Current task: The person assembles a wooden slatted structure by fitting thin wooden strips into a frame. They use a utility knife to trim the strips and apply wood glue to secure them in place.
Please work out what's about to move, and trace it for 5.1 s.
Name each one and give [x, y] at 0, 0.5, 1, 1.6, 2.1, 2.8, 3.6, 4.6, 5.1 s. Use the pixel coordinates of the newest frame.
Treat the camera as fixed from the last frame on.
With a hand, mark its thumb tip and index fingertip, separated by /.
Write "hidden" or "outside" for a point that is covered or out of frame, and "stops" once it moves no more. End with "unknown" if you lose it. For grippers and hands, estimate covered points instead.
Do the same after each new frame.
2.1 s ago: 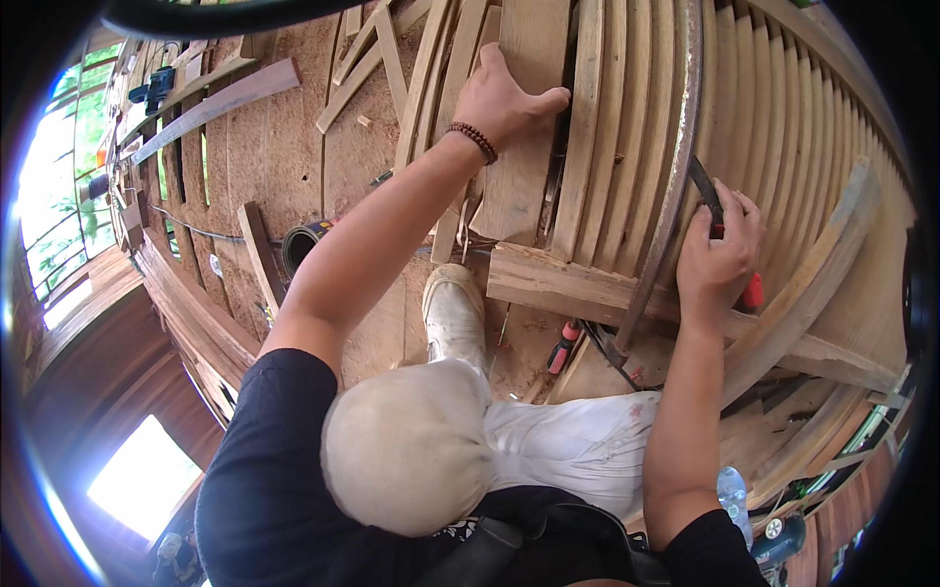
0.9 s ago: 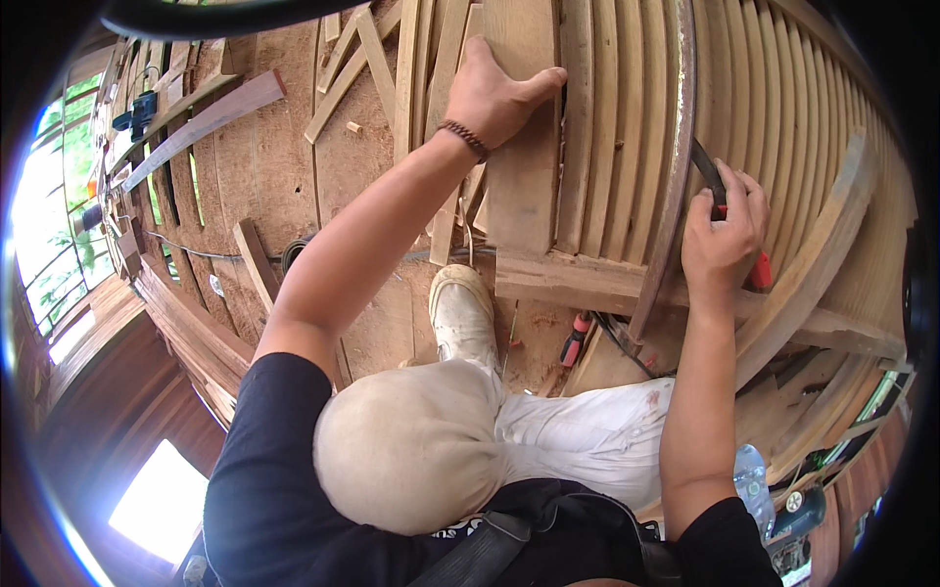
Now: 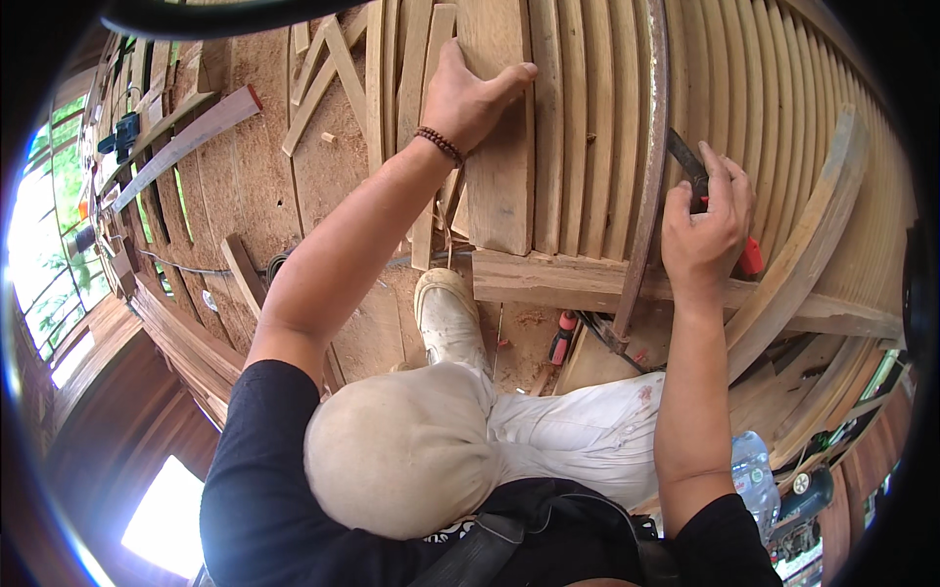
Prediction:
wide wooden board: [499, 129] [501, 131] [498, 78] [510, 127] [508, 134] [502, 84] [508, 79] [506, 76] [513, 85]
left hand: [535, 73]/[477, 62] [533, 72]/[476, 62] [529, 77]/[479, 62] [539, 74]/[483, 57] [539, 74]/[484, 59] [540, 82]/[475, 55] [541, 76]/[479, 36] [505, 7]/[474, 26] outside/[508, 10]
right hand: [691, 181]/[702, 148] [582, 231]/[580, 208] [558, 225]/[570, 218] [565, 220]/[575, 214] [567, 222]/[574, 217] [563, 227]/[573, 221] [567, 223]/[575, 219] [517, 236]/[578, 169] [494, 262]/[573, 157]

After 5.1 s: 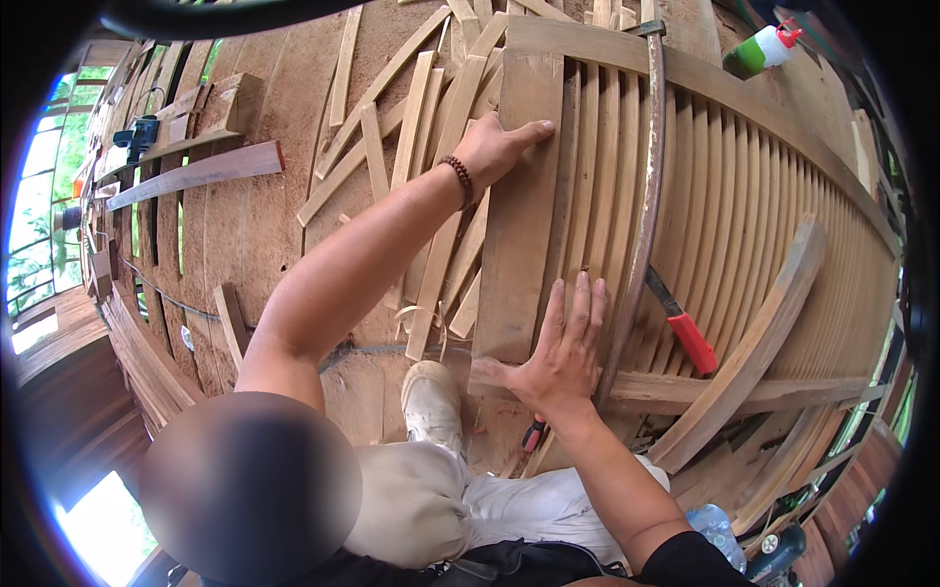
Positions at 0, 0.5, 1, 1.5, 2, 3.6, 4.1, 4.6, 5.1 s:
wide wooden board: [521, 205] [540, 210] [531, 217] [526, 232] [521, 230] [524, 210] stops
left hand: [551, 123]/[527, 131] [562, 76]/[545, 78] [543, 244]/[524, 225] [540, 286]/[525, 261] [535, 315]/[518, 281] [531, 379]/[489, 313] [522, 383]/[485, 324] [523, 382]/[488, 335] [531, 384]/[501, 344]
right hand: [486, 361]/[566, 280] [490, 359]/[568, 276] [536, 341]/[569, 277] [566, 344]/[582, 276] [581, 342]/[589, 278] [515, 39]/outside [507, 44]/outside [512, 57]/[567, 13] [537, 66]/[580, 16]

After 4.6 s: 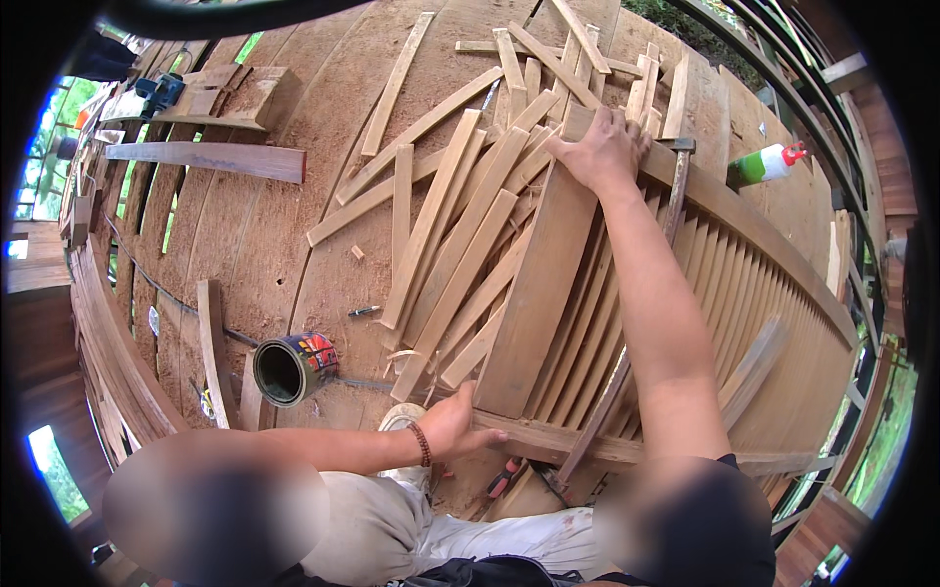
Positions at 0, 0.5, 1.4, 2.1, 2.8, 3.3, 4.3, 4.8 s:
left hand: [502, 435]/[473, 388] [510, 438]/[483, 398] [504, 436]/[481, 389] [499, 399]/[486, 357] [499, 393]/[479, 365] [493, 384]/[481, 350] [480, 371]/[462, 354] [324, 486]/[318, 483]
right hand: [551, 139]/[608, 109] [570, 152]/[618, 114] [563, 151]/[612, 113] [572, 415]/[565, 393] outside [599, 403]/[603, 394] [552, 435]/[561, 426] [532, 419]/[540, 408]

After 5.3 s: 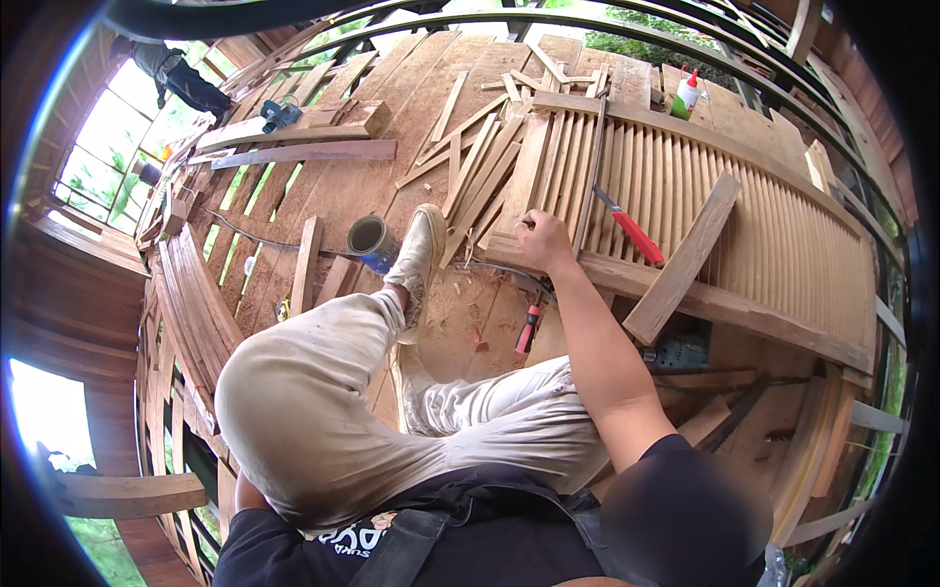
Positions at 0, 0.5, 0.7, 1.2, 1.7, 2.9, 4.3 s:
wide wooden board: [526, 170] [526, 170] [526, 170] [526, 170] [528, 184] [518, 168] [487, 160]
red-handled utility knife: [627, 223] [627, 223] [627, 223] [627, 223] [627, 232] [645, 230] [603, 225]
left hand: [319, 382]/[318, 384] [179, 344]/[187, 303] [273, 416]/[286, 388] [423, 99]/[431, 67] [532, 190]/[504, 193] [521, 229]/[486, 211] [527, 240]/[513, 235]
right hand: [519, 224]/[523, 225] [566, 205]/[565, 212] [585, 227]/[586, 235] [613, 252]/[619, 246] [628, 257]/[640, 230] [640, 248]/[652, 235] [589, 236]/[597, 236]

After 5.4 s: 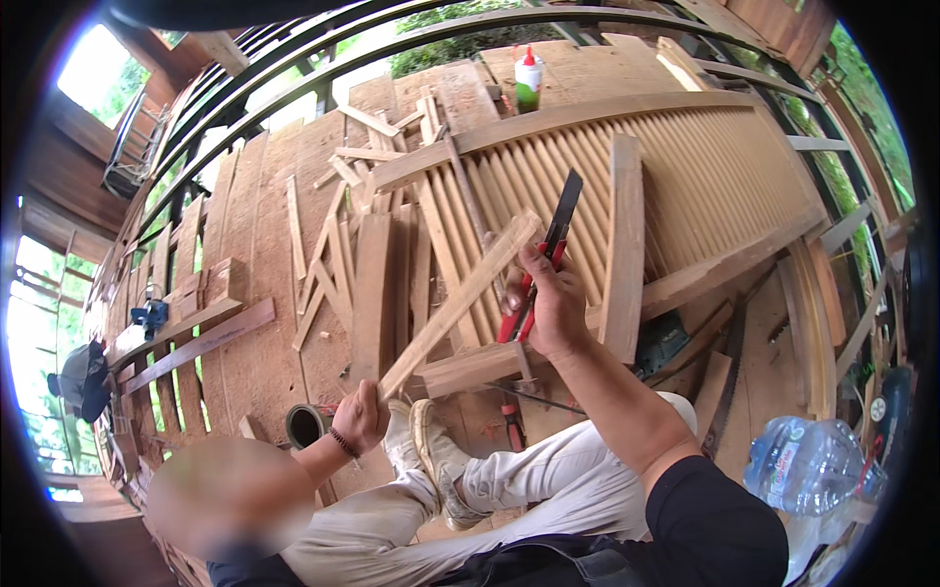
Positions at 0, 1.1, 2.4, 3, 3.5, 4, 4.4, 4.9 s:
red-handled utility knife: [548, 257] [479, 369] [484, 394] [483, 380] [540, 350] [495, 372] [495, 375] [502, 377]
thin wooden slat: [458, 304] [381, 408] [421, 410] [427, 397] [416, 358] [426, 387] stops
left hand: [383, 402]/[376, 389] [424, 360]/[431, 375] [451, 404]/[443, 401] [460, 394]/[448, 387] [450, 359]/[421, 346] [453, 372]/[479, 381] [459, 385]/[473, 384] [476, 399]/[442, 381]
right hand: [523, 251]/[514, 238] [492, 379]/[483, 358] [483, 394]/[487, 376] [480, 388]/[484, 364] [516, 351]/[506, 342] [491, 372]/[479, 381] [487, 381]/[481, 389] [488, 383]/[482, 383]

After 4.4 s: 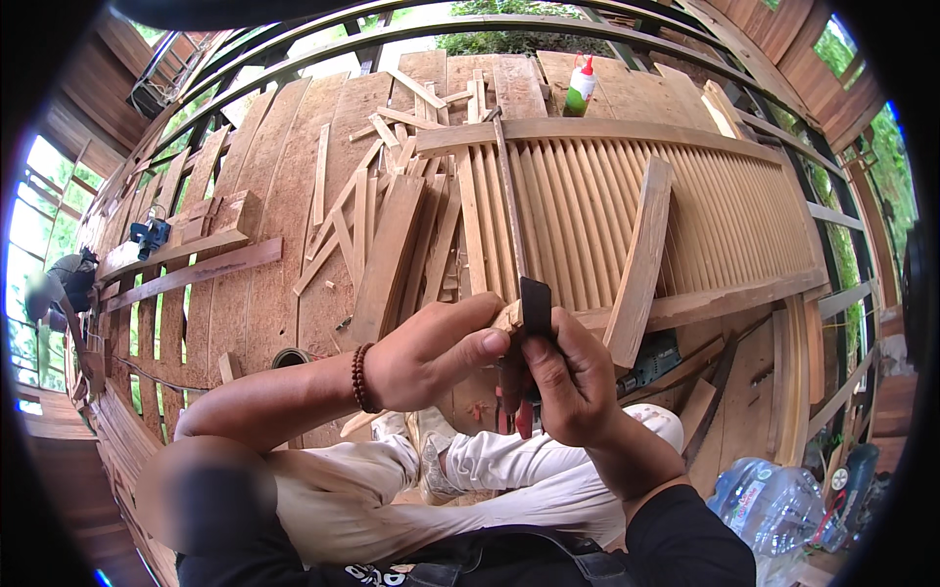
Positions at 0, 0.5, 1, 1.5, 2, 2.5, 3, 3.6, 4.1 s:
red-handled utility knife: [533, 338] [536, 341] [533, 339] [563, 310] [532, 326] [531, 325] [528, 328] stops
thin wooden slat: [485, 332] [482, 332] [470, 316] [476, 317] [476, 319] [481, 323] stops
left hand: [505, 336]/[505, 345] [510, 358]/[474, 338] [502, 333]/[468, 315] [500, 336]/[477, 312] [500, 317]/[488, 339] [500, 325]/[509, 340] [501, 327]/[504, 344] [513, 338]/[502, 337] [510, 342]/[496, 341]
right hand: [525, 341]/[515, 349] [522, 345]/[515, 345] [524, 321]/[522, 306] [533, 298]/[521, 299] [537, 317]/[516, 323] [535, 323]/[511, 328] [532, 325]/[509, 329] [531, 330]/[515, 330] [537, 332]/[510, 322]

